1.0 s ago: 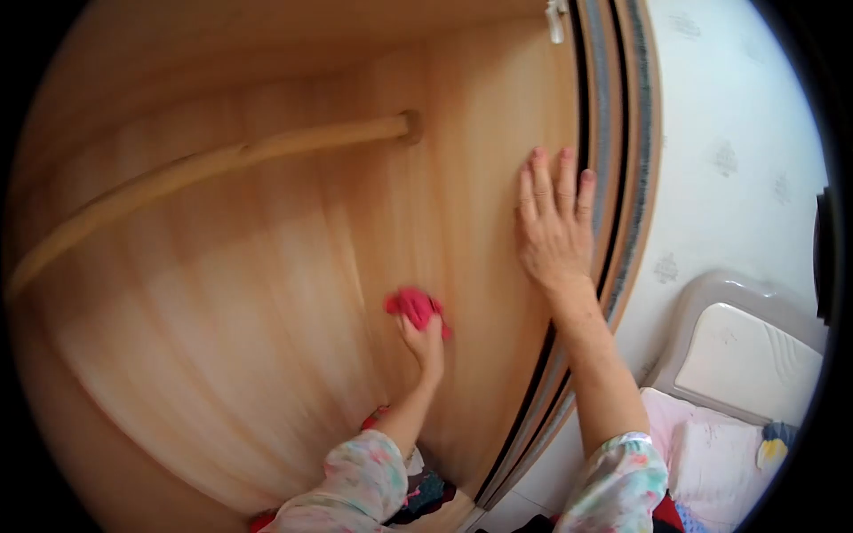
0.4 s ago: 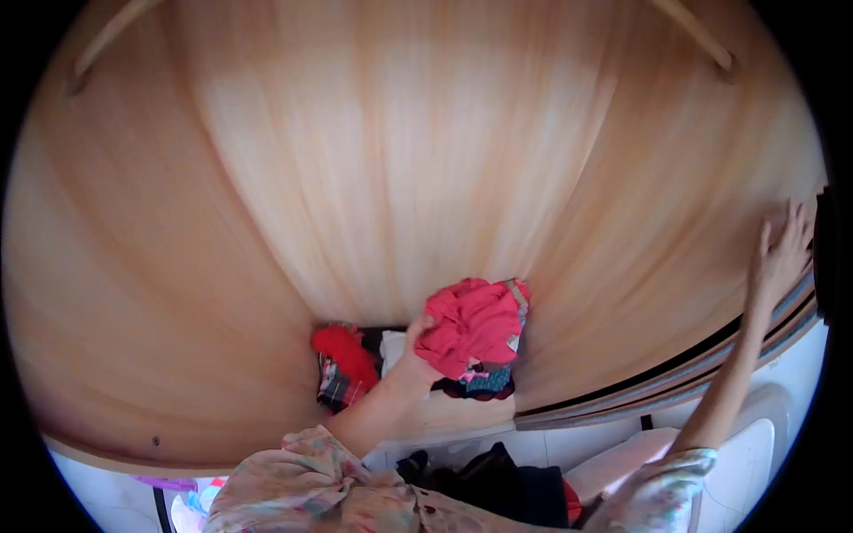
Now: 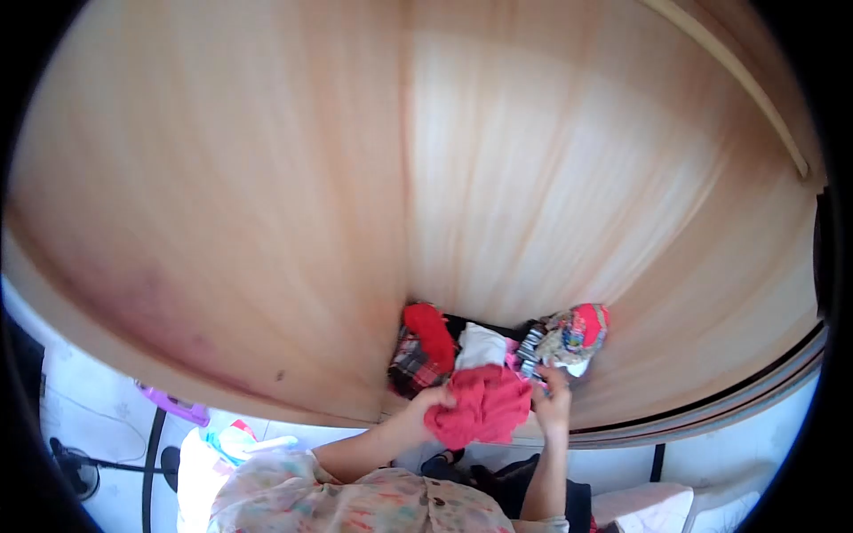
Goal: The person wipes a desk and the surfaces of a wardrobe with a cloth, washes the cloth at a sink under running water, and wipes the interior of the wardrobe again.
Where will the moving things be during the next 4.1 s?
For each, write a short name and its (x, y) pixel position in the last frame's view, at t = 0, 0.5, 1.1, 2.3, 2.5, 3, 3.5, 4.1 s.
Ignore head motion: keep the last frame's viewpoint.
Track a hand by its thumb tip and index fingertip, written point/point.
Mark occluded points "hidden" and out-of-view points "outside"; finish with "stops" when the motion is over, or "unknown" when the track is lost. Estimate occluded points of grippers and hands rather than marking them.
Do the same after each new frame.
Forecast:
red cloth: (480, 406) (264, 426) (208, 327) (348, 161) (380, 148) (460, 135) (511, 121) (570, 126)
left hand: (452, 402)/(491, 383) (244, 444)/(282, 399) (189, 323)/(212, 314) (341, 150)/(354, 159) (377, 135)/(388, 145) (463, 123)/(467, 133) (515, 110)/(518, 118) (572, 118)/(574, 126)
right hand: (531, 383)/(537, 370) (411, 426)/(413, 415) (279, 385)/(289, 376) (358, 160)/(363, 164) (390, 149)/(395, 154) (468, 139)/(470, 144) (519, 128)/(519, 131) (579, 134)/(579, 136)

